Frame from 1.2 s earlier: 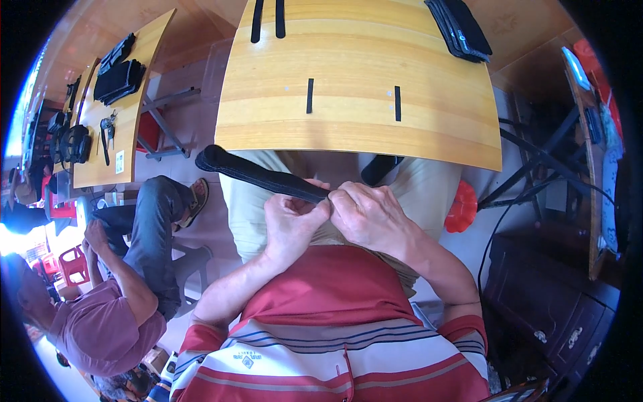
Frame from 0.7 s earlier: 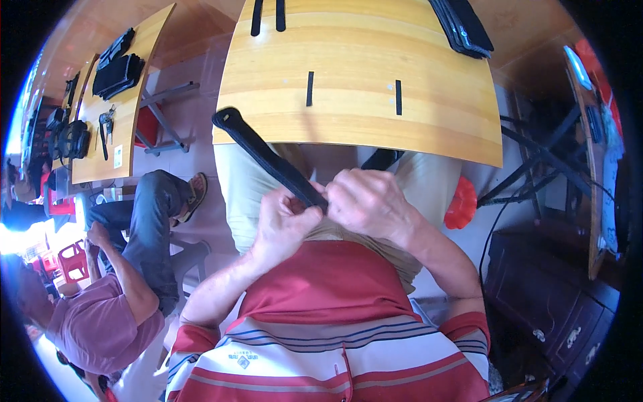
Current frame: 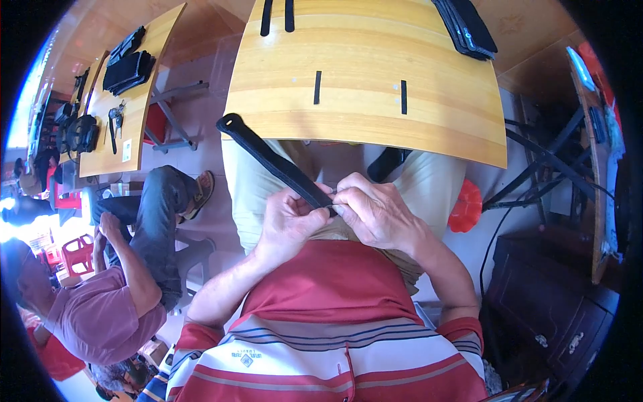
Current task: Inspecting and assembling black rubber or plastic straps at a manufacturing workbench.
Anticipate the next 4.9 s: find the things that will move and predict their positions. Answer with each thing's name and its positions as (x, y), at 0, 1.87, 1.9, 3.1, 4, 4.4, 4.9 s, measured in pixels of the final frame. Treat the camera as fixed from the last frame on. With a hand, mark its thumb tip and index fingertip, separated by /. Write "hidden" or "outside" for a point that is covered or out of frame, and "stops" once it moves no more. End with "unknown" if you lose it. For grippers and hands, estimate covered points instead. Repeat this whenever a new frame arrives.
stack of black hook-and-loop straps: (278, 166) (317, 126) (309, 127) (283, 131) (289, 130) (331, 160) (278, 175)
black strap with slotted head: hidden hidden hidden hidden hidden (409, 69) outside
left hand: (326, 213)/(328, 192) (311, 195)/(329, 191) (309, 193)/(326, 186) (318, 191)/(320, 184) (312, 189)/(323, 187) (290, 213)/(315, 226) (260, 214)/(283, 225)
right hand: (342, 206)/(342, 199) (335, 184)/(335, 176) (334, 185)/(334, 176) (332, 198)/(331, 186) (329, 200)/(328, 185) (455, 19)/(444, 20) (372, 8)/(373, 1)

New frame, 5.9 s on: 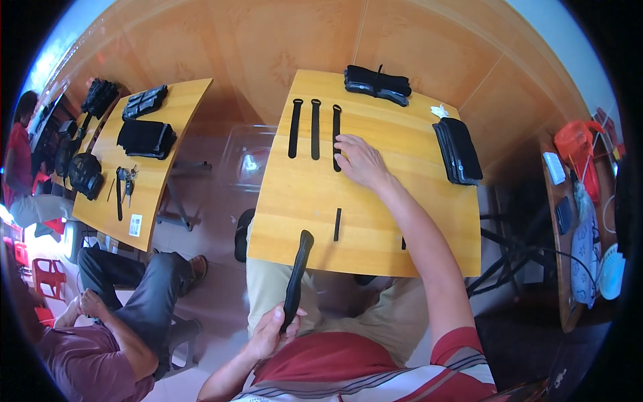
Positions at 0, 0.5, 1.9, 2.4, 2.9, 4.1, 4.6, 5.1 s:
stack of black hook-and-loop straps: (295, 281) (289, 274) (311, 260) (309, 267) (306, 277) (307, 276) (306, 275) (312, 275)
left hand: (278, 309)/(301, 313) (288, 307)/(309, 302) (331, 310)/(326, 299) (333, 310)/(318, 305) (337, 314)/(333, 294) (340, 316)/(331, 293) (342, 316)/(331, 295) (345, 320)/(334, 302)
right hand: (341, 157)/(340, 146) (335, 148)/(337, 137) (347, 307)/(341, 292) (347, 319)/(344, 301) (349, 318)/(349, 307) (349, 321)/(349, 310) (353, 318)/(349, 311) (350, 319)/(355, 317)

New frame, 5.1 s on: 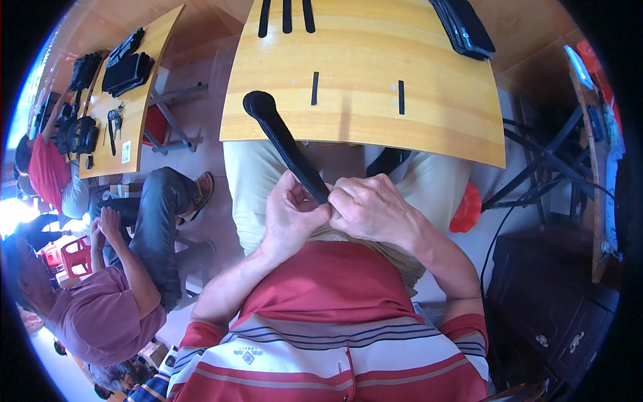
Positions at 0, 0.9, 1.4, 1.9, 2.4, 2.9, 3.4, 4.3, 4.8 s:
stack of black hook-and-loop straps: (285, 147) (280, 145) (282, 136) (279, 150) (295, 146) (340, 190) (288, 194) (279, 169) (282, 155)
black strap with slotted head: hidden hidden hidden hidden hidden (368, 152) outside (339, 10) (328, 8)
left hand: (331, 204)/(317, 181) (319, 210)/(311, 181) (319, 207)/(314, 184) (315, 221)/(314, 193) (319, 219)/(313, 200) (319, 246)/(323, 238) (283, 256)/(284, 249) (278, 232)/(273, 223) (284, 221)/(280, 211)
right hand: (340, 204)/(344, 199) (333, 204)/(333, 199) (324, 206)/(329, 198) (324, 212)/(331, 206) (314, 221)/(317, 204) (392, 111)/(389, 109) outside (346, 34)/(345, 30) (334, 31)/(334, 25)

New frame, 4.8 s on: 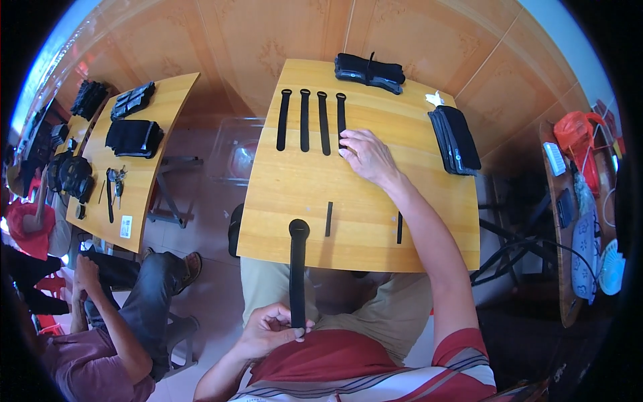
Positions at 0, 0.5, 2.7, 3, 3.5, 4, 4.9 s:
stack of black hook-and-loop straps: (297, 276) (302, 247) (319, 273) (319, 271) (321, 272) (311, 267) (308, 265)
left hand: (300, 332)/(297, 324) (313, 306)/(311, 295) (335, 325)/(328, 317) (334, 325)/(327, 318) (338, 324)/(330, 317) (333, 316)/(325, 312) (330, 316)/(325, 309)
right hand: (345, 150)/(345, 142) (312, 286)/(314, 267) (333, 288)/(330, 278) (332, 289)/(330, 276) (332, 289)/(330, 276) (335, 297)/(331, 280) (345, 317)/(342, 312)

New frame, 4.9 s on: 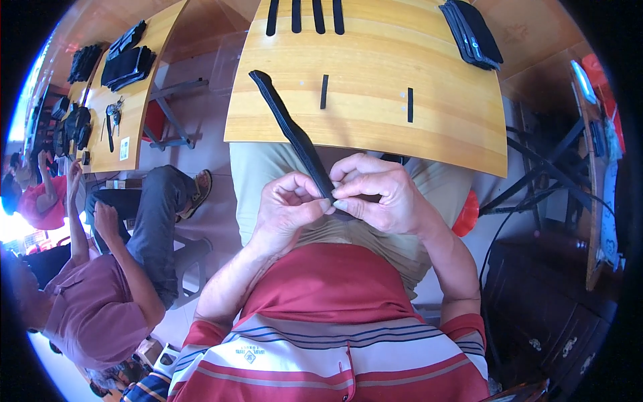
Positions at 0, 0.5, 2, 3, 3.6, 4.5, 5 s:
stack of black hook-and-loop straps: (295, 136) (287, 140) (295, 131) (291, 135) (303, 134) (313, 134) (310, 138)
right hand: (341, 205)/(338, 195) (342, 204)/(338, 198) (344, 205)/(346, 200) (346, 201)/(340, 190) (348, 207)/(351, 206) (343, 206)/(344, 202) (341, 206)/(343, 199)

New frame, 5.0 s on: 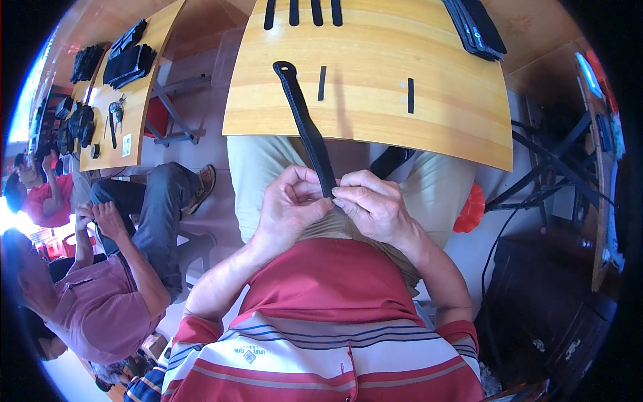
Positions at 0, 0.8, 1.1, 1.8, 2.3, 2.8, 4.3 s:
stack of black hook-and-loop straps: (307, 131) (336, 128) (341, 129) (321, 133) (330, 136) (351, 163) (310, 177)
left hand: (328, 203)/(322, 181) (326, 206)/(324, 186) (326, 206)/(326, 191) (326, 205)/(326, 193) (321, 209)/(318, 197) (312, 221)/(320, 202) (278, 239)/(281, 234)
right hand: (339, 200)/(340, 192) (340, 204)/(343, 199) (343, 206)/(343, 205) (341, 205)/(340, 195) (338, 207)/(339, 203) (331, 221)/(331, 217) (389, 36)/(391, 36)

